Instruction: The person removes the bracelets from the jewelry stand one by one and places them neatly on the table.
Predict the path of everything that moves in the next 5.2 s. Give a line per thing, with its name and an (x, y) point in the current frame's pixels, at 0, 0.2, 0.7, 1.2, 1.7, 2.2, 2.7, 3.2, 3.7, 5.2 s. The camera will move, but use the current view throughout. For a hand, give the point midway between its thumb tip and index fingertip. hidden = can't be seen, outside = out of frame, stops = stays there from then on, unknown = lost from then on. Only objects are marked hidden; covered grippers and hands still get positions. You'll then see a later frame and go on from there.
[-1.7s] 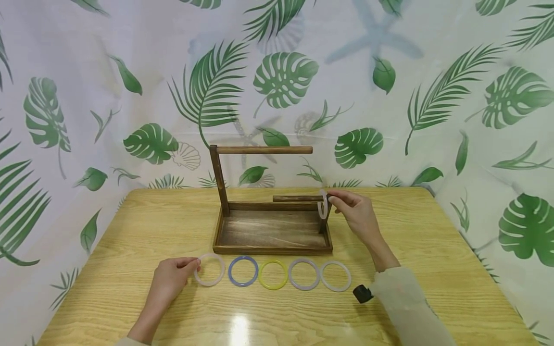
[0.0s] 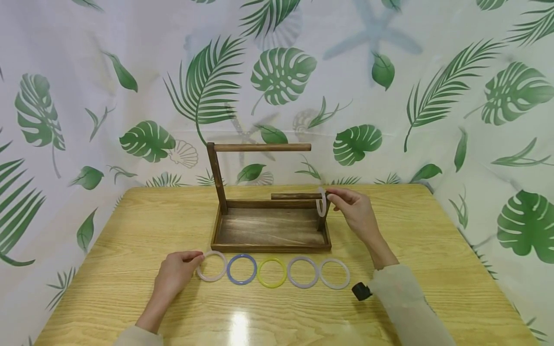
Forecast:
left hand: (217, 249) (217, 248) (216, 248) (217, 243) (227, 236) (241, 231) (257, 227) (272, 223) (287, 220) (320, 211)

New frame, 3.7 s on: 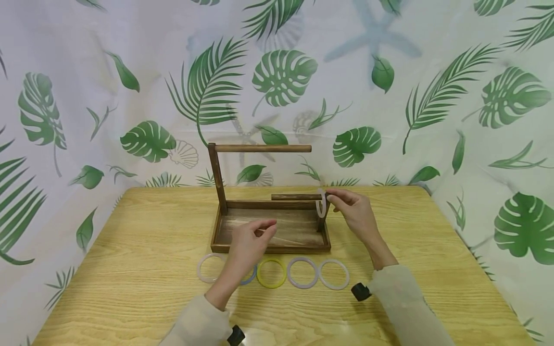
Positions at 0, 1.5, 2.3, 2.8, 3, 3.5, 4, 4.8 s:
pale pink translucent bracelet: (321, 203) (321, 203) (321, 203) (323, 204) (323, 204) (319, 205) (312, 205) (305, 206)
left hand: (287, 221) (320, 211) (327, 207) (331, 209) (333, 209) (328, 207) (321, 206) (308, 205)

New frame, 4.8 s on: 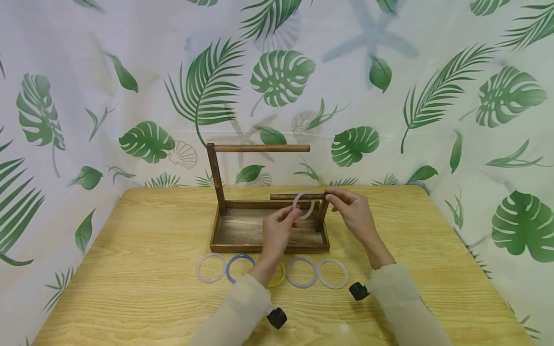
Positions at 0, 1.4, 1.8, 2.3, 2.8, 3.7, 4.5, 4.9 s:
pale pink translucent bracelet: (304, 206) (279, 207) (257, 209) (231, 219) (198, 227) (164, 237) (162, 242) (168, 245)
left hand: (307, 205) (282, 206) (261, 207) (236, 217) (205, 225) (172, 234) (172, 237) (177, 240)

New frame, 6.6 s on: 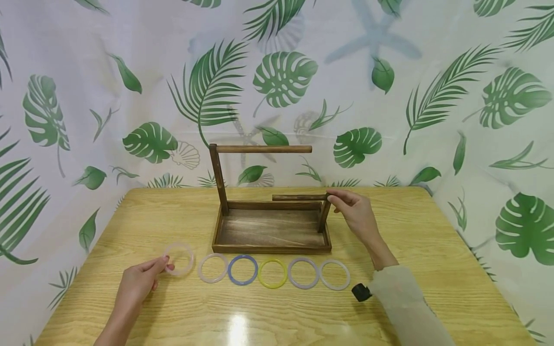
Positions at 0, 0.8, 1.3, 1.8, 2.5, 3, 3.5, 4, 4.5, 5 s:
left hand: (189, 253) (192, 260) (190, 260) (188, 259) (186, 257) (181, 251) (181, 236) (204, 222) (229, 213) (223, 209)
right hand: (332, 193) (332, 193) (332, 193) (332, 193) (332, 193) (332, 192) (331, 192) (321, 194) (311, 202) (320, 203)

